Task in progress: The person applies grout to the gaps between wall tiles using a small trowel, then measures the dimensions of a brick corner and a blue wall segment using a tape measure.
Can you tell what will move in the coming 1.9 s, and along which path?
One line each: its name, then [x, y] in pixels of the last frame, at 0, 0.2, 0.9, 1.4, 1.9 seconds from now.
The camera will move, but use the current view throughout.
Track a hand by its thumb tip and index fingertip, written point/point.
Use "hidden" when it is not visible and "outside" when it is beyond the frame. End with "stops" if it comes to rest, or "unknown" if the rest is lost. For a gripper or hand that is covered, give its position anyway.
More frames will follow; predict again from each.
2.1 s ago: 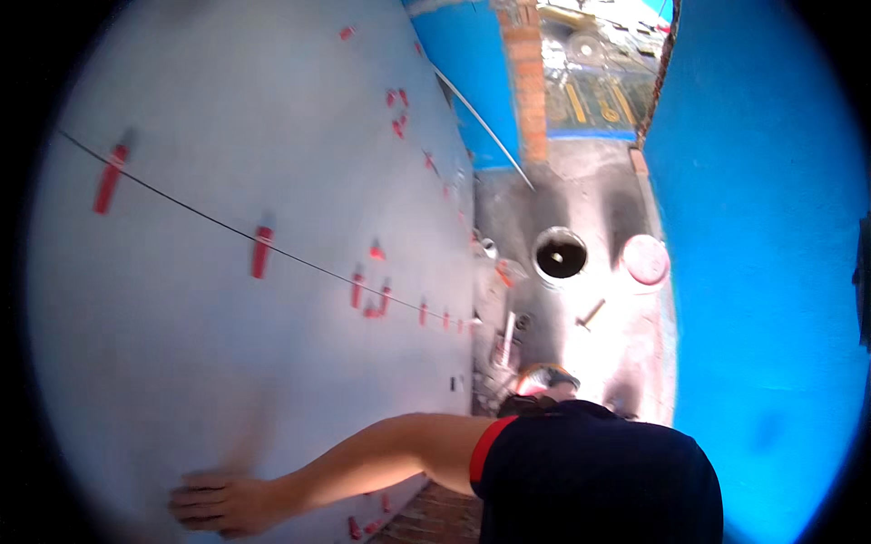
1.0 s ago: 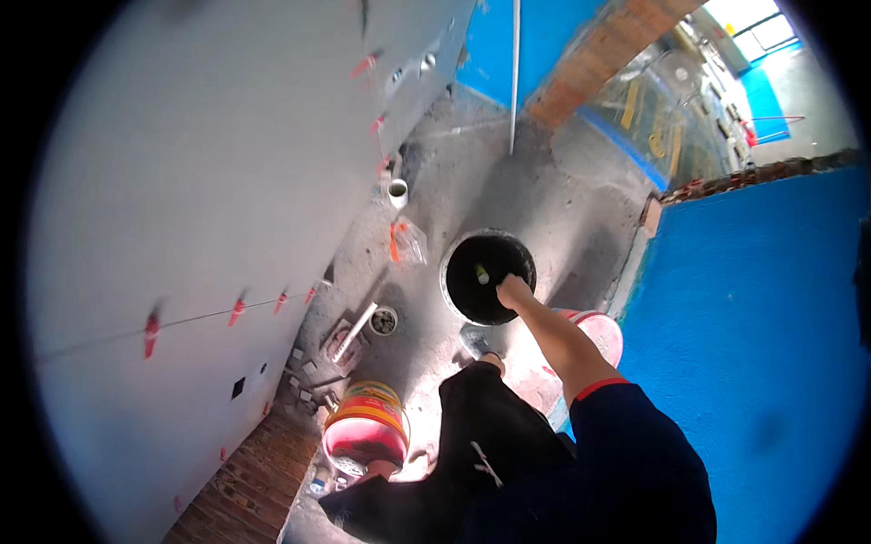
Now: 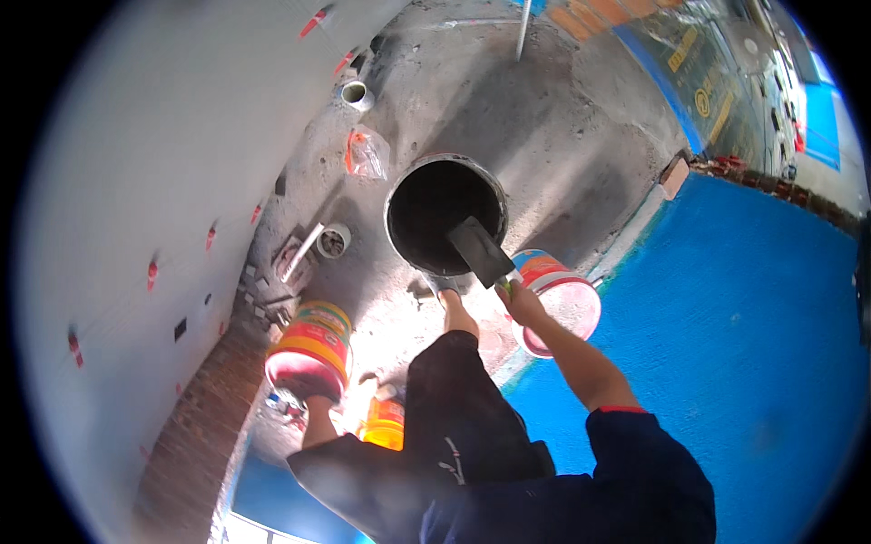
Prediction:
green-handled steel trowel: [487, 260] [510, 291] [524, 291] [269, 376] outside
left hand: [359, 464]/[356, 461] [386, 503]/[386, 501] [409, 526]/[414, 524] outside unknown
right hand: [499, 289]/[512, 289] [523, 314]/[534, 315] [543, 331]/[535, 309] [319, 401]/[315, 376] outside

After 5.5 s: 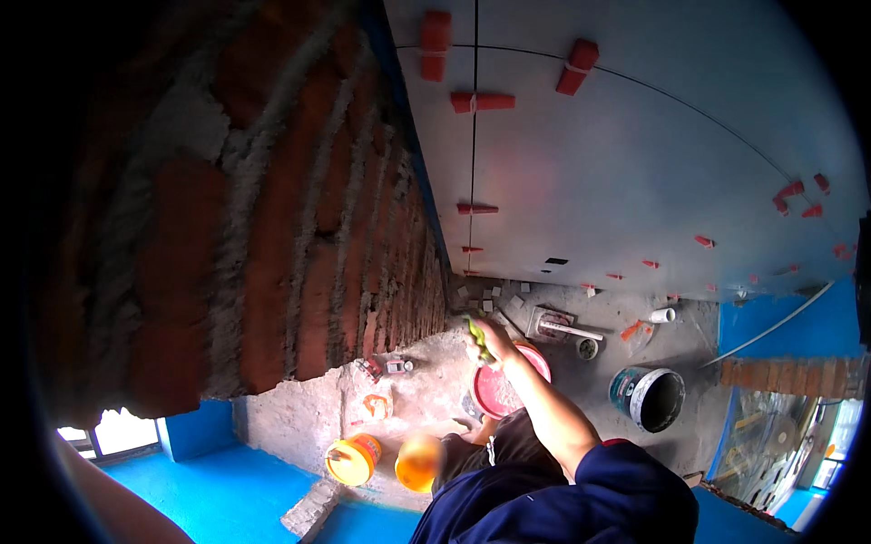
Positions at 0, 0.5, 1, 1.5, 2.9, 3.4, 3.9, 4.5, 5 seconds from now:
green-handled steel trowel: [459, 313] [452, 252] [433, 291] outside hidden outside [395, 175] outside [392, 137]
right hand: [474, 315]/[472, 337] [497, 285]/[491, 304] [476, 312]/[479, 321] outside/[549, 58] unknown

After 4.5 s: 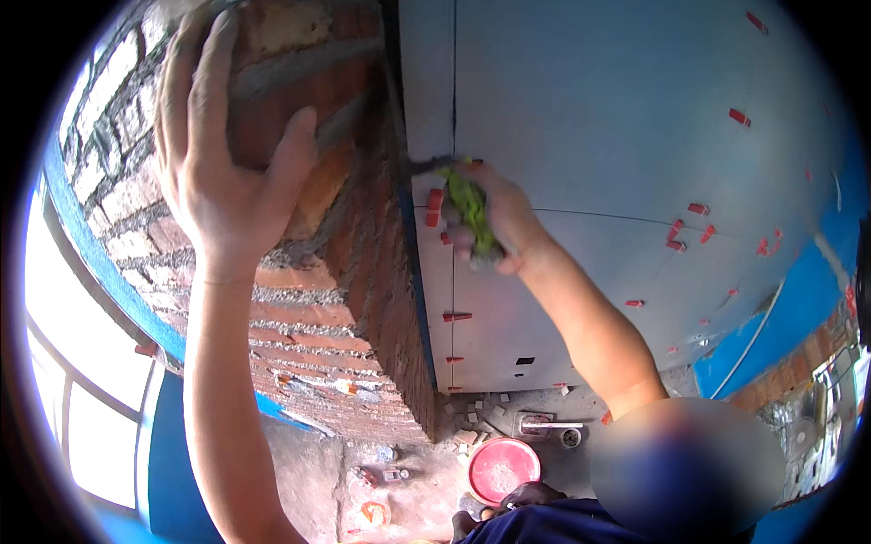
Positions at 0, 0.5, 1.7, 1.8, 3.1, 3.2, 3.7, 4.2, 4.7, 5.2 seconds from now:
green-handled steel trowel: [415, 166] [424, 249] [417, 232] [417, 233] [403, 189] [405, 188] [436, 227] [397, 170] [389, 120] [384, 191]
left hand: [306, 97]/[257, 6] [278, 105]/[231, 15] [298, 107]/[244, 13] [299, 106]/[244, 13] [295, 114]/[242, 21] [298, 112]/[245, 18] [296, 115]/[240, 30] [289, 125]/[222, 37] stops
right hand: [465, 174]/[452, 204] [463, 242]/[452, 259] [449, 235]/[438, 251] [446, 233]/[436, 251] [424, 186]/[408, 202] [426, 186]/[413, 205] [477, 236]/[467, 258] [423, 200]/[427, 187] [411, 147]/[421, 133] [415, 221]/[423, 200]

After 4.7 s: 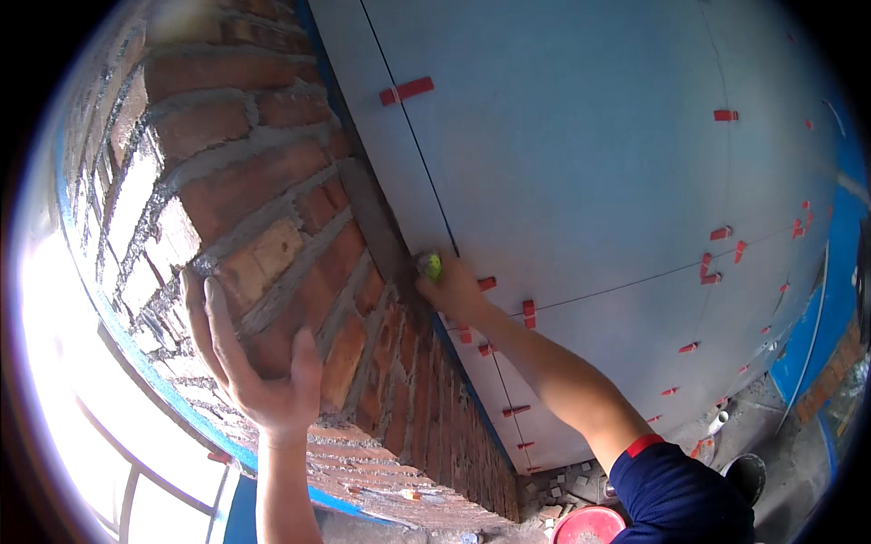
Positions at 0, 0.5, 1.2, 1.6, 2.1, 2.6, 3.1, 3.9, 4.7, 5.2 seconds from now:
green-handled steel trowel: [397, 258] [408, 329] [392, 223] [366, 188] [401, 252] [363, 176] [338, 117] [538, 473] [464, 301] [544, 285]
left hand: [290, 331]/[211, 281] [291, 329]/[209, 282] [292, 332]/[216, 283] [289, 332]/[210, 283] [290, 335]/[215, 282] [298, 332]/[218, 283] [288, 342]/[214, 285] [286, 327]/[209, 279] [282, 334]/[206, 294] [339, 411]/[248, 385]
right hand: [423, 280]/[430, 262] [440, 351]/[445, 328] [411, 247]/[420, 239] [395, 217]/[401, 212] [430, 276]/[426, 260] [390, 192]/[396, 190] [368, 141]/[375, 144] [558, 479]/[571, 481] [508, 332]/[512, 331] [604, 299]/[597, 303]

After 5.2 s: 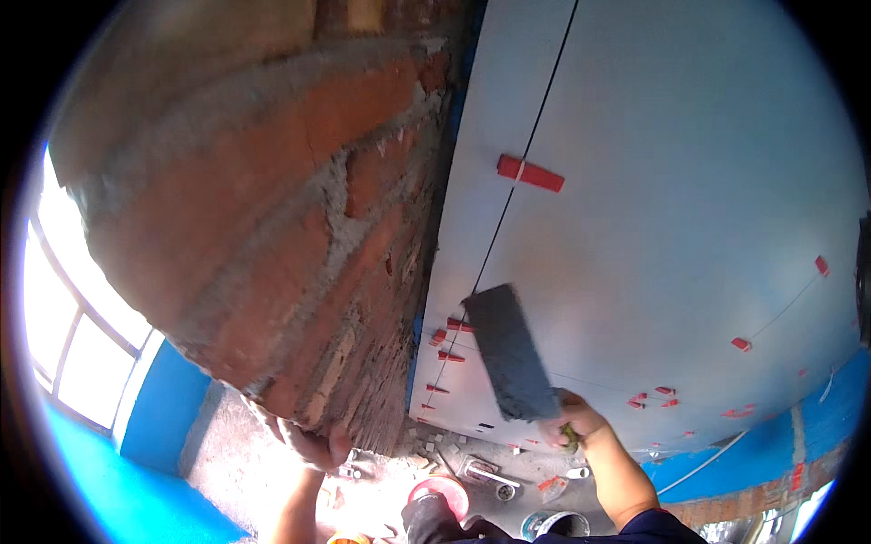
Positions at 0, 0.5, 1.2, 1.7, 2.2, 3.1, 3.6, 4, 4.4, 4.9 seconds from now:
green-handled steel trowel: [519, 375] [504, 294] outside outside outside [438, 173] [392, 331] [437, 253] [406, 287] [488, 29]
left hand: [334, 426]/[268, 405] [348, 426]/[298, 410] [356, 412]/[320, 386] [358, 408]/[323, 384] [339, 409]/[292, 388] [331, 410]/[280, 389] [331, 411]/[277, 390] unknown
right hand: [548, 419]/[542, 415] [537, 363]/[529, 355] outside outside [529, 15]/[493, 51] [481, 208]/[446, 233] [432, 369]/[425, 402] [478, 284]/[453, 314] [451, 322]/[436, 357] [536, 61]/[518, 93]

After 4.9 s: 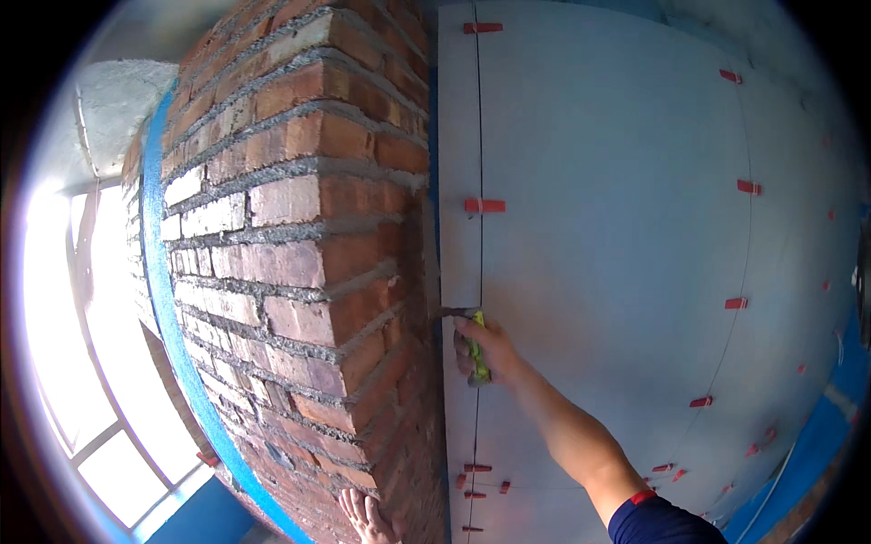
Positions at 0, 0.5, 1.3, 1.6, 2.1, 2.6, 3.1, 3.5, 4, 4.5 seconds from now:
green-handled steel trowel: [442, 307] [437, 197] [440, 274] [477, 438] outside outside outside outside outside outside
left hand: [395, 512]/[365, 494] [397, 514]/[369, 493] [399, 515]/[373, 494] [396, 522]/[370, 499] [404, 518]/[375, 498] [390, 527]/[350, 505] outside outside outside outside
right hand: [465, 321]/[463, 335] [450, 216]/[452, 222] [465, 296]/[469, 304] [510, 463]/[506, 460] outside outside outside outside outside outside

